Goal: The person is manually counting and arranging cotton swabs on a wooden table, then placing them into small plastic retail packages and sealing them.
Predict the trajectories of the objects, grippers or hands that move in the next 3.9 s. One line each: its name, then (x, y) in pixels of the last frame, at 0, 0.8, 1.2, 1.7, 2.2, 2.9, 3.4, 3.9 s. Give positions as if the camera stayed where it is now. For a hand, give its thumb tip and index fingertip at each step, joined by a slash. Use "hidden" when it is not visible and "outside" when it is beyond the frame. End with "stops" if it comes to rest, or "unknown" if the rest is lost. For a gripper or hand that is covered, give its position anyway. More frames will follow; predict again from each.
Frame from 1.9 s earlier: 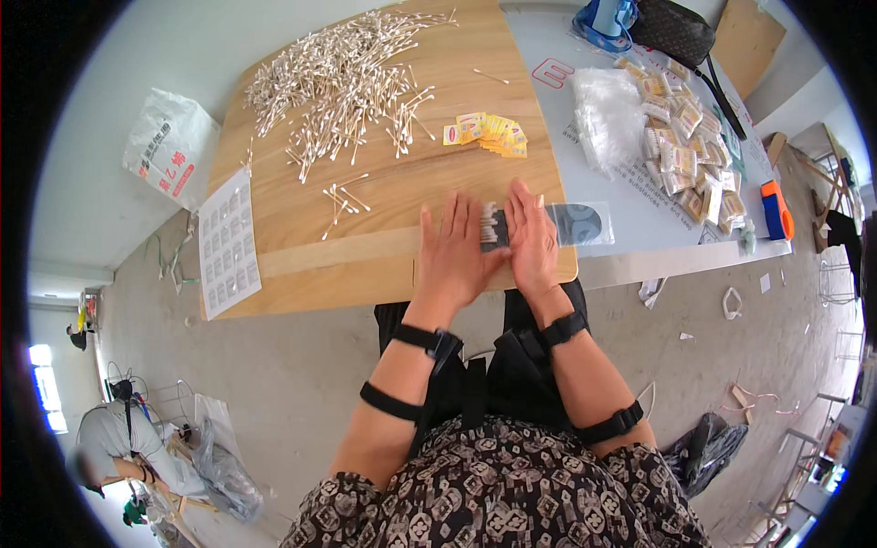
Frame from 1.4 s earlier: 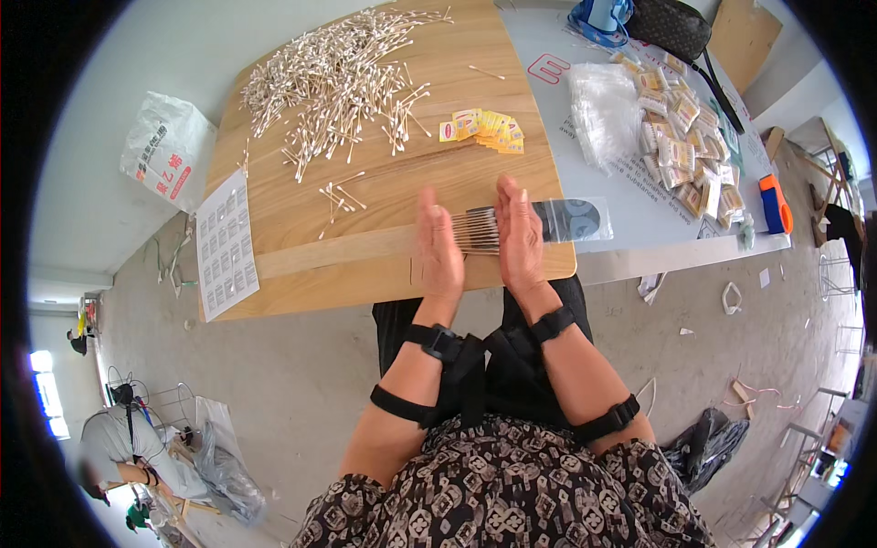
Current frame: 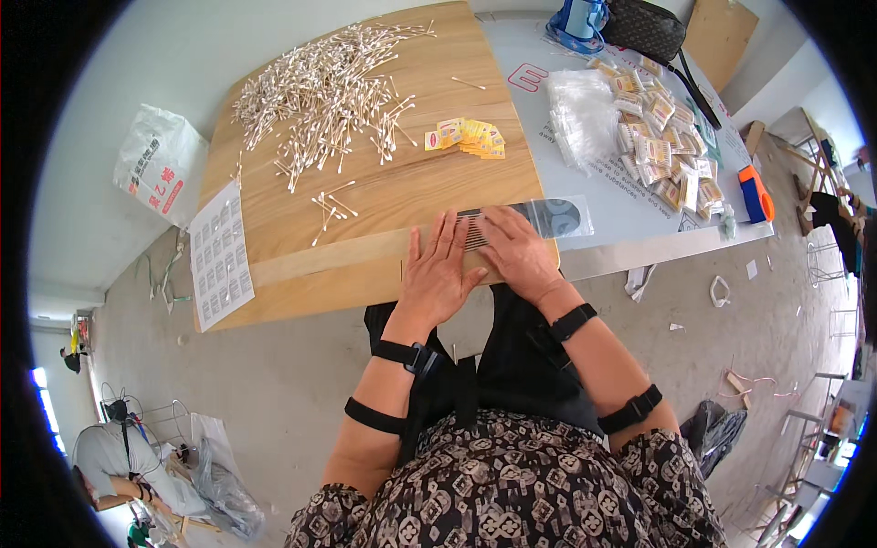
row of cotton swabs: (473, 232) (502, 218) (502, 220) (504, 220) (507, 221) (504, 221) (502, 221) hidden
left hand: (481, 269)/(461, 220) (517, 251)/(489, 205) (517, 256)/(492, 209) unknown
right hand: (490, 246)/(487, 221) (533, 221)/(538, 226) (526, 225)/(536, 223) (531, 224)/(534, 223) (545, 236)/(531, 202) (573, 208)/(571, 215) (559, 212)/(571, 208) (529, 222)/(533, 222)

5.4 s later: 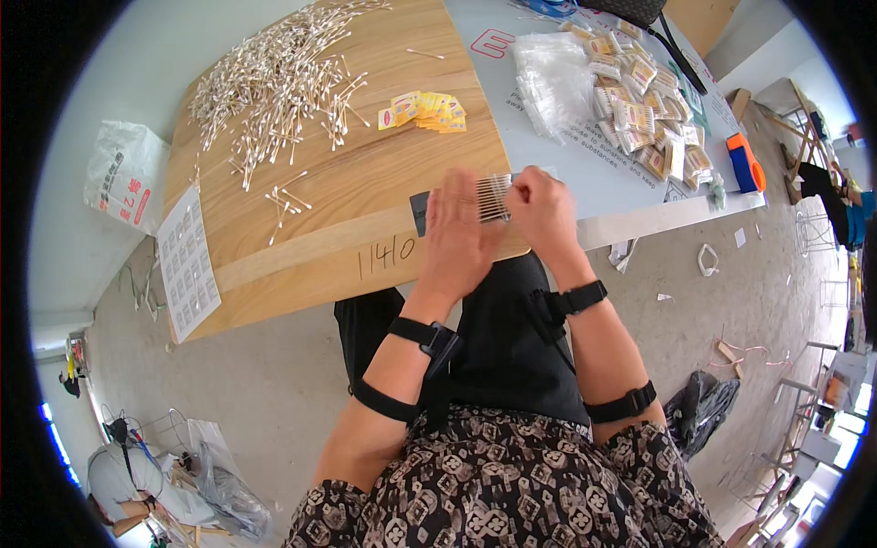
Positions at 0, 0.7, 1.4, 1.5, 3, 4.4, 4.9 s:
yellow label card: hidden hidden hidden hidden hidden (399, 137) (452, 175)
left hand: (500, 227)/(475, 178) (459, 186)/(441, 160) (463, 226)/(449, 205) (464, 227)/(452, 213) (513, 243)/(501, 186) (388, 141)/(380, 135) (444, 181)/(440, 177)
right hand: (513, 197)/(520, 199) (510, 205)/(519, 211) (521, 205)/(521, 215) (522, 204)/(521, 214) (522, 195)/(520, 204) (466, 246)/(479, 246) (502, 235)/(508, 232)

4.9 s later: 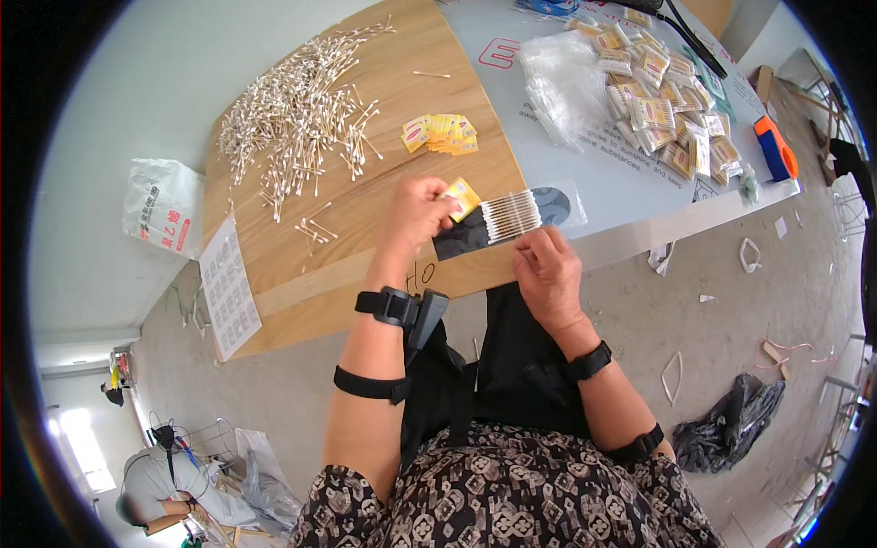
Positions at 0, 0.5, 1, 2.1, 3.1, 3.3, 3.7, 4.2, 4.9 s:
small clear plastic bag: (551, 208) (539, 208) (530, 211) (543, 209) stops
yellow label card: (460, 199) (501, 220) (502, 218) (510, 216) stops
small bunch of cotton swabs: (315, 229) (315, 229) (315, 229) (315, 229) (315, 229) (315, 229) (315, 229) (315, 229) (334, 236)
left hand: (458, 203)/(455, 199) (492, 219)/(482, 203) (496, 217)/(481, 197) (515, 266)/(466, 221) (515, 262)/(466, 216) (527, 270)/(477, 221) (485, 246)/(438, 209) (331, 241)/(295, 246) (345, 239)/(342, 237)
right hand: (517, 254)/(522, 251) (540, 229)/(530, 196) (525, 237)/(512, 195) (579, 188)/(592, 183) (546, 197)/(544, 201) (545, 195)/(548, 203) (570, 201)/(568, 206) (523, 235)/(523, 233) (438, 262)/(440, 259)

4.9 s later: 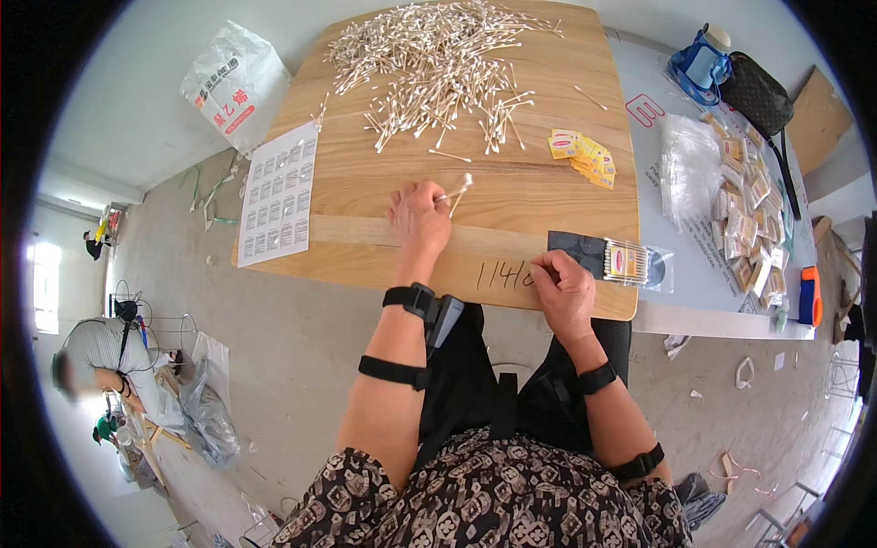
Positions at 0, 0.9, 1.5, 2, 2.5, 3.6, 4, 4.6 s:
small bunch of cotton swabs: (454, 196) (499, 236) (499, 237) (502, 234) stops
left hand: (441, 202)/(439, 198) (457, 221)/(460, 202) (460, 234)/(463, 213) (460, 231)/(463, 214) (478, 192)/(476, 190) (443, 140)/(427, 141) (433, 166)/(427, 166) (434, 133)/(431, 137)
right hand: (537, 269)/(540, 267) (518, 250)/(521, 220) (525, 241)/(529, 237) (523, 243)/(523, 230) (528, 252)/(535, 238) (524, 248)/(531, 244) stops

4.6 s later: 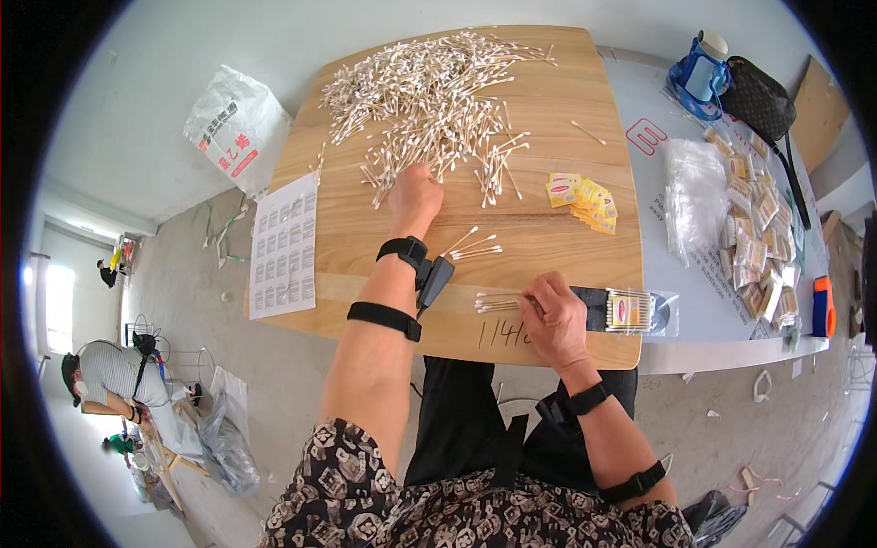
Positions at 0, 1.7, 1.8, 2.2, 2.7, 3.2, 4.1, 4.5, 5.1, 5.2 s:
small bunch of cotton swabs: (500, 301) (500, 301) (500, 302) (498, 302) (504, 298) (508, 291) (514, 294) (524, 293) (531, 293) (533, 301)
few loose cotton swabs: (476, 248) (476, 248) (476, 248) (476, 248) (493, 263) (508, 276) (516, 280) (526, 277) (536, 277) hidden
left hand: (433, 181)/(430, 185) (463, 221)/(456, 225) (460, 224)/(454, 227) (452, 224)/(449, 222) (482, 250)/(476, 246) (519, 301)/(491, 253) (477, 267)/(468, 244) (540, 335)/(515, 274) (537, 294)/(521, 257) (536, 298)/(524, 262)
right hand: (524, 300)/(533, 301) (526, 298)/(532, 297) (526, 297)/(532, 297) (525, 297)/(532, 298) (540, 289)/(542, 284) (554, 280)/(555, 273) (564, 263)/(555, 244) (599, 263)/(575, 244) stops

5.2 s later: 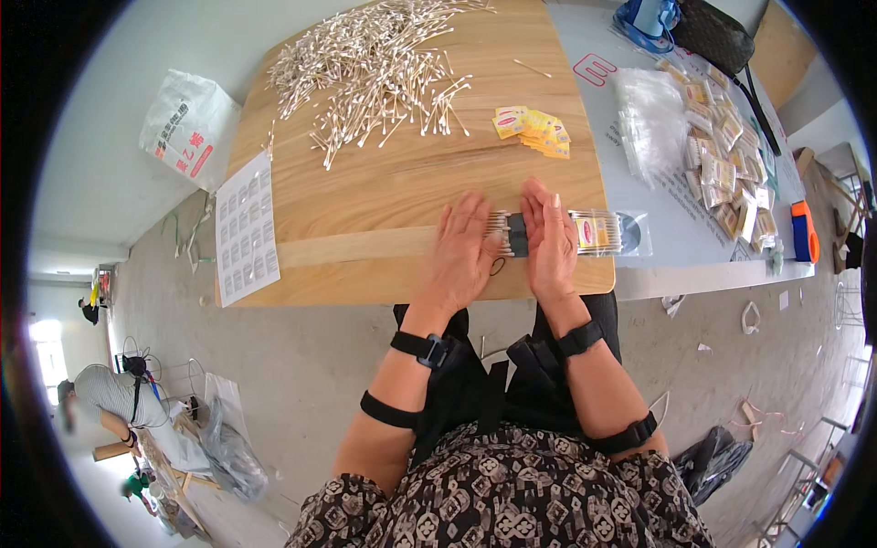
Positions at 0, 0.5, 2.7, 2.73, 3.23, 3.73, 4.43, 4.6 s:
small bunch of cotton swabs: (493, 237) (493, 237) (504, 232) (501, 233) (525, 231) stops
left hand: (495, 232)/(479, 200) (452, 204)/(454, 188) (507, 246)/(477, 199) (501, 237)/(468, 194) (504, 211)/(482, 177) unknown
right hand: (555, 195)/(530, 181) (552, 191)/(526, 179) (544, 218)/(541, 212) (548, 217)/(544, 207) (553, 207)/(548, 187) (536, 252)/(534, 220) (554, 253)/(567, 205) (585, 252)/(610, 199)

